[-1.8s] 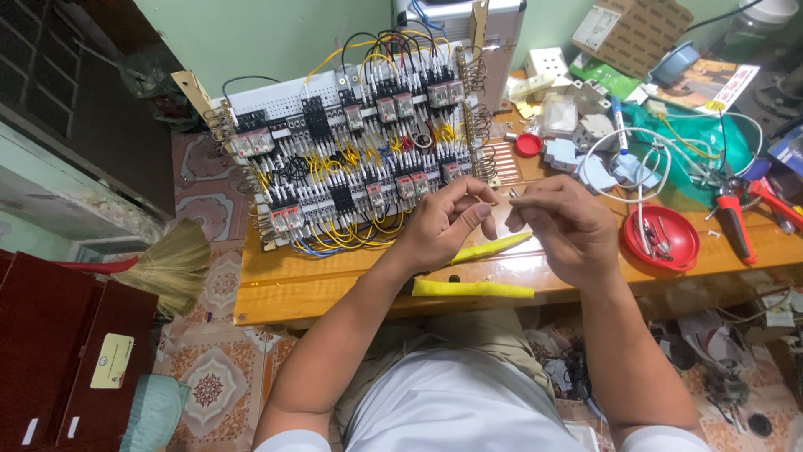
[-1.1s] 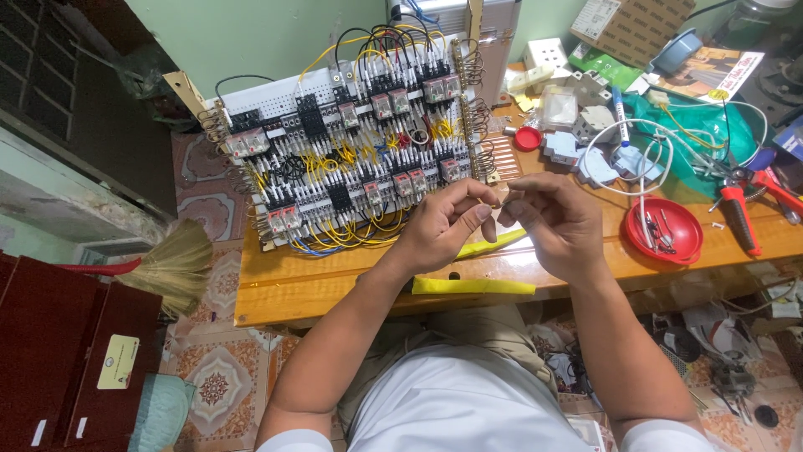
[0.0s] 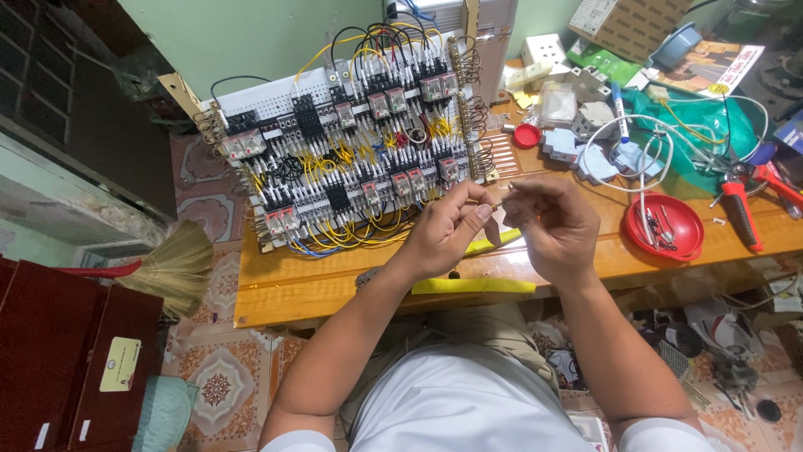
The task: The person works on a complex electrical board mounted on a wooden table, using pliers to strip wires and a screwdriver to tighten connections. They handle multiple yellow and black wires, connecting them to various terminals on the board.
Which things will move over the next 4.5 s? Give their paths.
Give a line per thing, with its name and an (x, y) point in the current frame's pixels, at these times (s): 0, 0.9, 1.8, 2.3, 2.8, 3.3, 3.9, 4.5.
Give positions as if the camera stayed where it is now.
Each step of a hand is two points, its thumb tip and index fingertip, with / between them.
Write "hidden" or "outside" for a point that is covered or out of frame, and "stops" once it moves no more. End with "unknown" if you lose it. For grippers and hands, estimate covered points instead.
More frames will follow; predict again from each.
yellow-handled crimping pliers: (442, 284) (442, 284) (432, 268) (491, 191) (463, 218) (459, 211) (460, 214) (467, 221)
short yellow wire: (494, 206) (473, 204) (272, 331) (311, 297) (359, 256) hidden hidden hidden
small metal crimp terminal: (503, 201) (478, 196) (249, 277) (292, 249) (346, 215) (382, 226) (386, 233) (390, 241)
left hand: (486, 209)/(499, 211) (464, 210)/(479, 191) (253, 285)/(253, 264) (303, 234)/(304, 215) (342, 231)/(346, 214) (370, 240)/(376, 226) (371, 242)/(379, 227) (375, 249)/(385, 235)
right hand: (509, 202)/(517, 184) (477, 204)/(505, 158) (452, 279)/(443, 248) (490, 228)/(477, 225) (496, 238)/(465, 181) (503, 239)/(458, 192) (522, 222)/(461, 191) (492, 214)/(479, 178)

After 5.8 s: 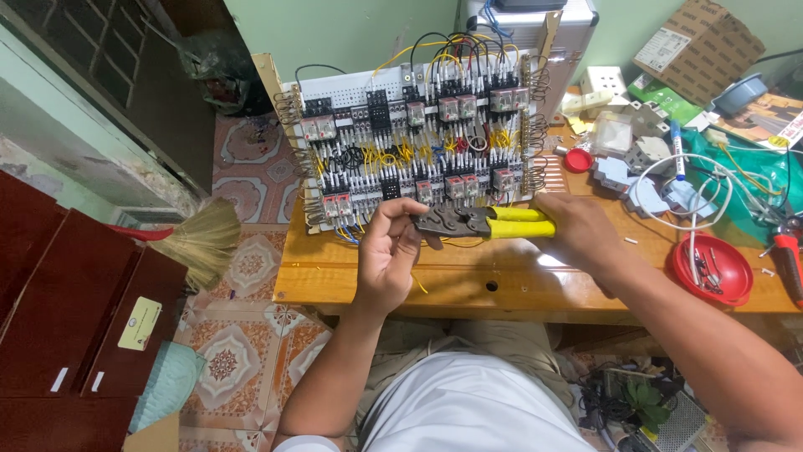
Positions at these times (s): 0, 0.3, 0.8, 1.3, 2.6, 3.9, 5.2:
yellow-handled crimping pliers: (499, 222) (498, 235) (493, 242) (484, 247) (472, 262) (482, 262) (482, 262)
short yellow wire: (417, 280) (412, 292) (376, 279) (347, 268) hidden (480, 242) (472, 258)
left hand: (413, 224)/(421, 209) (417, 230)/(426, 211) (409, 227)/(420, 199) (335, 221)/(349, 203) (479, 261)/(472, 234) (472, 245)/(478, 240) (476, 261)/(476, 258)
right hand: (527, 238)/(535, 221) (523, 253)/(528, 236) (528, 269)/(501, 219) (519, 274)/(511, 238) (522, 266)/(517, 256) (530, 251)/(530, 245) (553, 256)/(552, 237)

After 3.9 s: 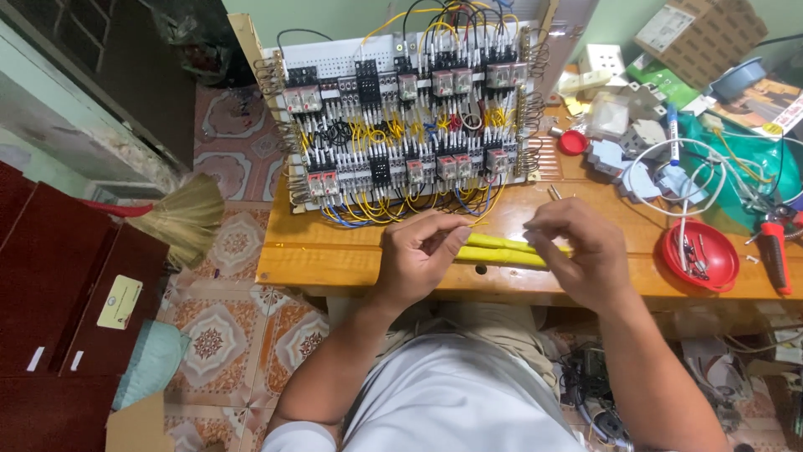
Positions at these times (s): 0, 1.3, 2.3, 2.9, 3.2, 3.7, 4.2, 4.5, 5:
red-handled wire snips: (779, 229) (779, 229) outside (664, 189) (399, 244) (317, 263) (319, 262) (318, 265) (307, 284)
short yellow wire: (474, 225) (465, 241) (411, 225) (327, 214) (291, 232) (257, 265) (260, 262) (263, 261) (253, 265)
left hand: (466, 228)/(472, 223) (469, 244)/(470, 241) (402, 231)/(413, 233) (318, 217)/(326, 208) (287, 233)/(296, 227) (259, 259)/(269, 266) (262, 259)/(273, 268) (266, 263)/(274, 270) (265, 269)/(276, 272)
right hand: (525, 234)/(524, 229) (548, 239)/(548, 220) outside (651, 238)/(653, 161) (403, 264)/(369, 209) (319, 284)/(281, 237) (321, 283)/(284, 235) (319, 283)/(280, 240) (308, 303)/(265, 249)

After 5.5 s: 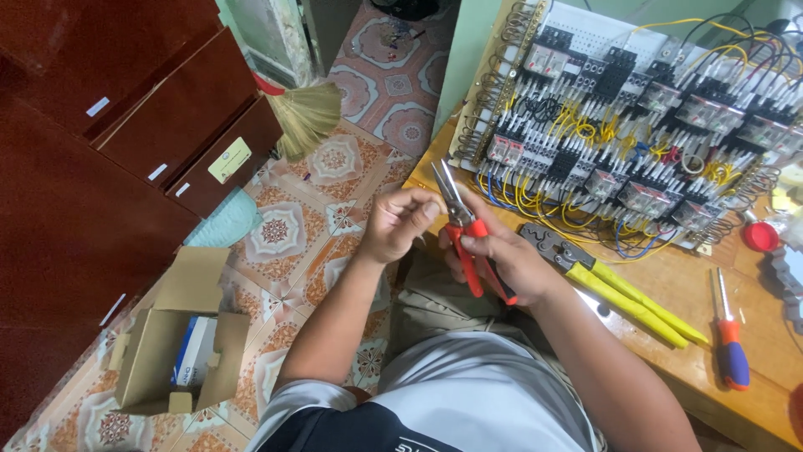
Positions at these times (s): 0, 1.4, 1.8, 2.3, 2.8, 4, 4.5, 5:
red-handled wire snips: (467, 232) outside outside outside stops
short yellow wire: (425, 205) (444, 192) (451, 194) (453, 199) (461, 186) (721, 247) (727, 247) (729, 253)
left hand: (436, 206)/(447, 204) (436, 188)/(435, 185) (445, 196)/(445, 194) (445, 203)/(443, 188) (456, 193)/(459, 181) (727, 240)/(744, 241) (734, 248)/(751, 245) (730, 249)/(748, 246)
right hand: (465, 245)/(447, 186) outside outside outside/(798, 218) (773, 211)/(772, 215) (742, 246)/(761, 230) (739, 249)/(761, 234) (754, 256)/(771, 245)

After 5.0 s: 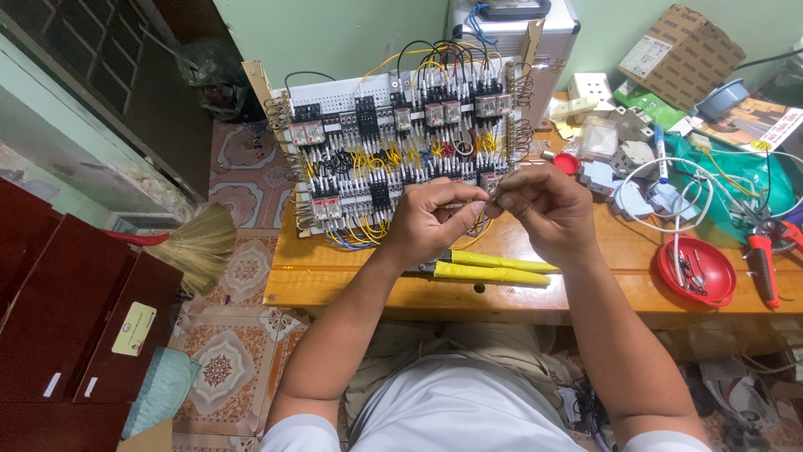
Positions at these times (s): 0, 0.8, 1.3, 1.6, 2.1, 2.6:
short yellow wire: (482, 207) (483, 210) (485, 209) (485, 208) (487, 211) (477, 224)

